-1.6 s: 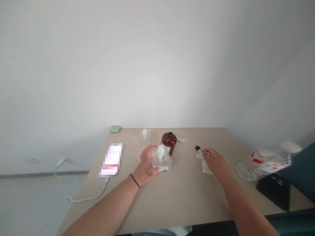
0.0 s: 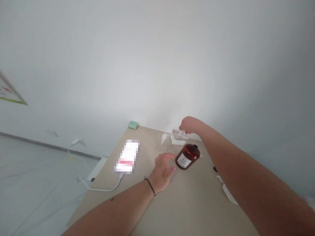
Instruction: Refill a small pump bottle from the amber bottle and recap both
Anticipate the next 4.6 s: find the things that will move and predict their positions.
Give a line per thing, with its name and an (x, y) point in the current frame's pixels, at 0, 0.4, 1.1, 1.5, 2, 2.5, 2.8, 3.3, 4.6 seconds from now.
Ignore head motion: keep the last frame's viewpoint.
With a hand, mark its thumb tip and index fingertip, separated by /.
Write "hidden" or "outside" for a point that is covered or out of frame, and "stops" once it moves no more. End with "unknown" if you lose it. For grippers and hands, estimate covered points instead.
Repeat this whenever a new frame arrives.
clear square pump bottle: (179, 136) (174, 146) stops
amber bottle with white label: (188, 157) (188, 157) (188, 157) (188, 157) (188, 157) (191, 161) (185, 168) (183, 168) (190, 182)
crumpled white tissue: (228, 192) (228, 192) (228, 192) (228, 192) (228, 192) (228, 192) (228, 192) (225, 183) (205, 176)
left hand: (174, 166)/(174, 159) (154, 150)/(160, 153) (153, 148)/(159, 154) (154, 149)/(162, 157) (172, 166)/(171, 167) (176, 174)/(173, 158) (185, 184)/(180, 157) (184, 184)/(179, 159) (187, 200)/(187, 170)
right hand: (182, 130)/(185, 134) (175, 140)/(179, 142) (167, 160)/(172, 168) (179, 186)/(173, 199) (201, 168)/(202, 169) (183, 165)/(196, 150) (178, 178)/(190, 156) (227, 185)/(233, 183) (208, 175)/(203, 171)

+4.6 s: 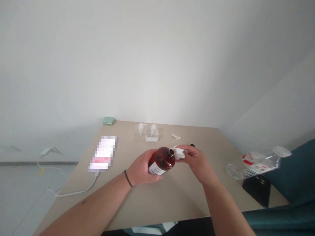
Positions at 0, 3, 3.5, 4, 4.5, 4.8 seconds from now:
amber bottle with white label: (162, 161) hidden (148, 190) (165, 165) (172, 140) (174, 139)
crumpled white tissue: (179, 153) (177, 178) (179, 160) hidden hidden hidden
right hand: (178, 151)/(175, 149) (175, 188)/(170, 166) (180, 164)/(176, 151) unknown

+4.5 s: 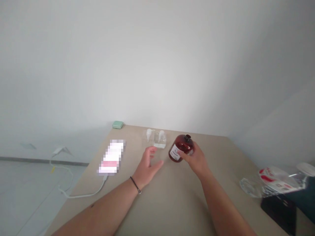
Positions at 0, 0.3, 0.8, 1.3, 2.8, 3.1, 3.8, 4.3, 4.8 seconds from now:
clear square pump bottle: (148, 138) (148, 138) (148, 138) (148, 138) (157, 161) stops
crumpled white tissue: hidden hidden (194, 155) (202, 164) stops
white pump head with tube: (149, 133) (149, 133) (149, 133) (149, 133) (161, 156) stops
left hand: (161, 161)/(157, 150) (148, 150)/(146, 145) (147, 149)/(139, 139) (151, 143)/(141, 128) (163, 172)/(159, 154) (161, 173)/(159, 153) (160, 174)/(160, 153) (159, 172)/(159, 151) (159, 171)/(164, 149)
right hand: (178, 151)/(183, 142) (180, 148)/(186, 141) (197, 149)/(191, 145) (198, 162)/(195, 155) (156, 158)/(154, 155) (157, 159)/(155, 154) (163, 156)/(161, 157) (161, 157)/(159, 155) (162, 158)/(158, 153)

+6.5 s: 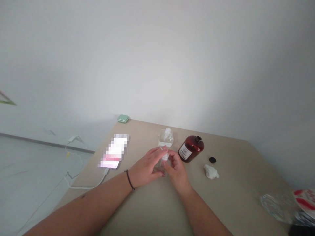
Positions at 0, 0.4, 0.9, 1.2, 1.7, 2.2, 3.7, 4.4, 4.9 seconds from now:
right hand: (163, 160)/(164, 155) (163, 161)/(164, 155) (163, 160)/(164, 156) (165, 159)/(163, 155) (165, 160)/(163, 154) (164, 160)/(164, 154) (164, 160)/(162, 154) (183, 156)/(186, 148) (185, 147)/(202, 142)

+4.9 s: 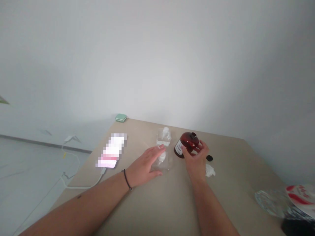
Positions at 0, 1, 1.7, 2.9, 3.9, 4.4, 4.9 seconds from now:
amber bottle with white label: (187, 145) (180, 138) stops
white pump head with tube: (162, 157) (162, 157) (163, 155) (163, 156) (174, 158) (176, 157) (188, 155)
left hand: (161, 172)/(166, 148) (161, 172)/(166, 148) (161, 172)/(166, 148) (161, 173)/(165, 148) (165, 181)/(162, 144) stops
right hand: (182, 146)/(199, 140) (171, 156)/(172, 151) (163, 158)/(164, 149) (168, 156)/(164, 151) (173, 160)/(174, 153) (177, 160)/(177, 153) (191, 156)/(190, 150)

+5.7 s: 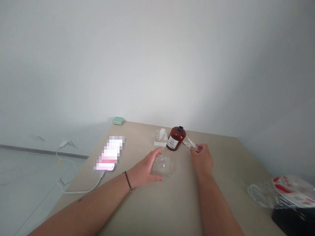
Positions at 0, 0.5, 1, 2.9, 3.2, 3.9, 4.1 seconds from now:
amber bottle with white label: (176, 139) (176, 139) (176, 139) hidden (174, 138) (195, 164) (191, 174)
white pump head with tube: (194, 146) (187, 148) (183, 150) hidden hidden (179, 147) (179, 147)
left hand: (162, 180)/(161, 148) (162, 180)/(161, 148) (163, 180)/(162, 149) (162, 175)/(157, 145) stops
right hand: (193, 148)/(197, 147) (185, 150)/(187, 148) (181, 152)/(182, 146) unknown

